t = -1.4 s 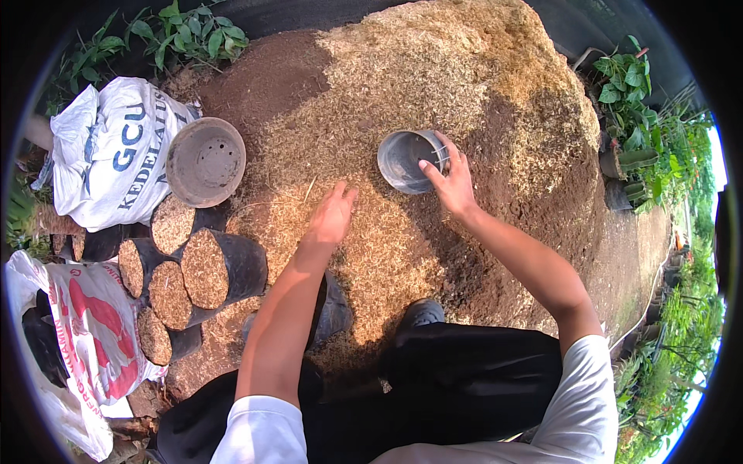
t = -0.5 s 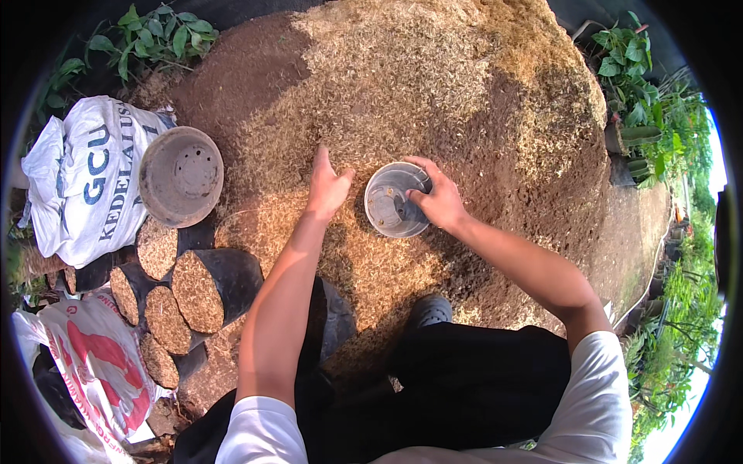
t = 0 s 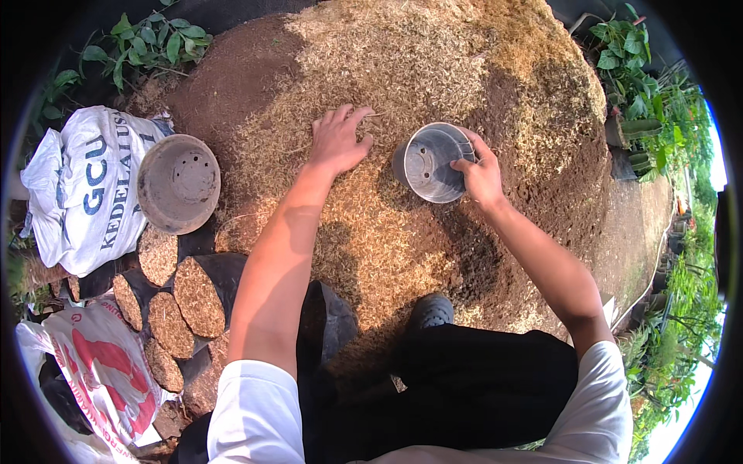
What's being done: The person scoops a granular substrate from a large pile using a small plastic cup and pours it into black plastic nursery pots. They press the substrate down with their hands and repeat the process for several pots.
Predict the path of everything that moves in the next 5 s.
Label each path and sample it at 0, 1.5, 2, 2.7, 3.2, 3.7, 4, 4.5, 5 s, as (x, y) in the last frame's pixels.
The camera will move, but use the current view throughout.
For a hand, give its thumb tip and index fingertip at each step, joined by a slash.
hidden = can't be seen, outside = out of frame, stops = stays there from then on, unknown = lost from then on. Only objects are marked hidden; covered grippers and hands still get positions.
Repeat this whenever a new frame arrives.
small gray plastic cup: (437, 162) (400, 109) (388, 161) (367, 182) (367, 185) (308, 266) (299, 313) (298, 334) (307, 344)
left hand: (371, 137)/(369, 110) (361, 231)/(309, 196) (362, 226)/(311, 187) (332, 199)/(317, 181) (325, 213)/(314, 176) (302, 319)/(275, 292) (290, 309)/(284, 310) (287, 301)/(288, 305) (301, 331)/(274, 314)
right hand: (457, 165)/(456, 131) (419, 135)/(393, 101) (393, 194)/(381, 148) (369, 200)/(377, 152) (393, 187)/(388, 150) (343, 244)/(304, 197) (331, 299)/(291, 259) (342, 333)/(291, 334) (355, 336)/(296, 347)

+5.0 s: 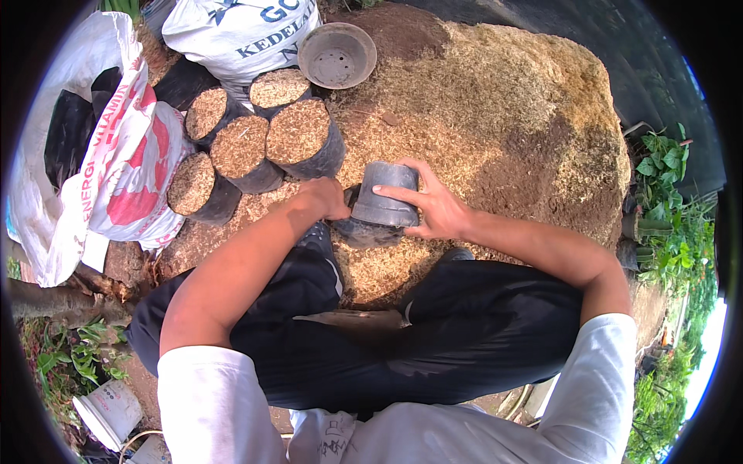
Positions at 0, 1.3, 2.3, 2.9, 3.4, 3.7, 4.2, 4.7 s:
small gray plastic cup: (387, 195) (480, 137) (474, 134) stops
black plastic nursery bag: (366, 229) (372, 208) (355, 220) (348, 187) (341, 185) stops
left hand: (351, 218)/(329, 199) (346, 197)/(340, 192) (337, 206)/(323, 208) (314, 204)/(308, 210) (349, 289)/(341, 281) (339, 279)/(340, 278) (384, 269)/(376, 226) (388, 243)/(394, 210)
right hand: (409, 229)/(376, 194) (493, 137)/(492, 145) (368, 218)/(394, 231) (395, 172)/(389, 180) (427, 256)/(453, 238) (403, 256)/(427, 237) (457, 269)/(478, 276) (412, 258)/(437, 241)

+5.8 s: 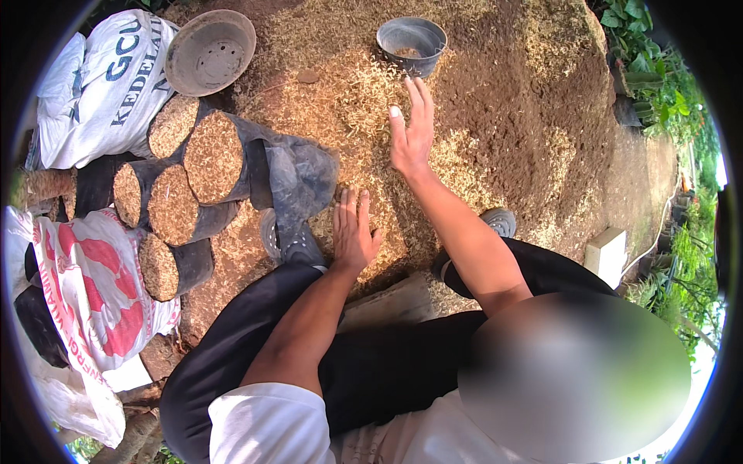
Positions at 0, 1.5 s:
left hand: (377, 232)/(361, 191) (370, 200)/(358, 168)
right hand: (391, 113)/(408, 87) (364, 78)/(380, 61)

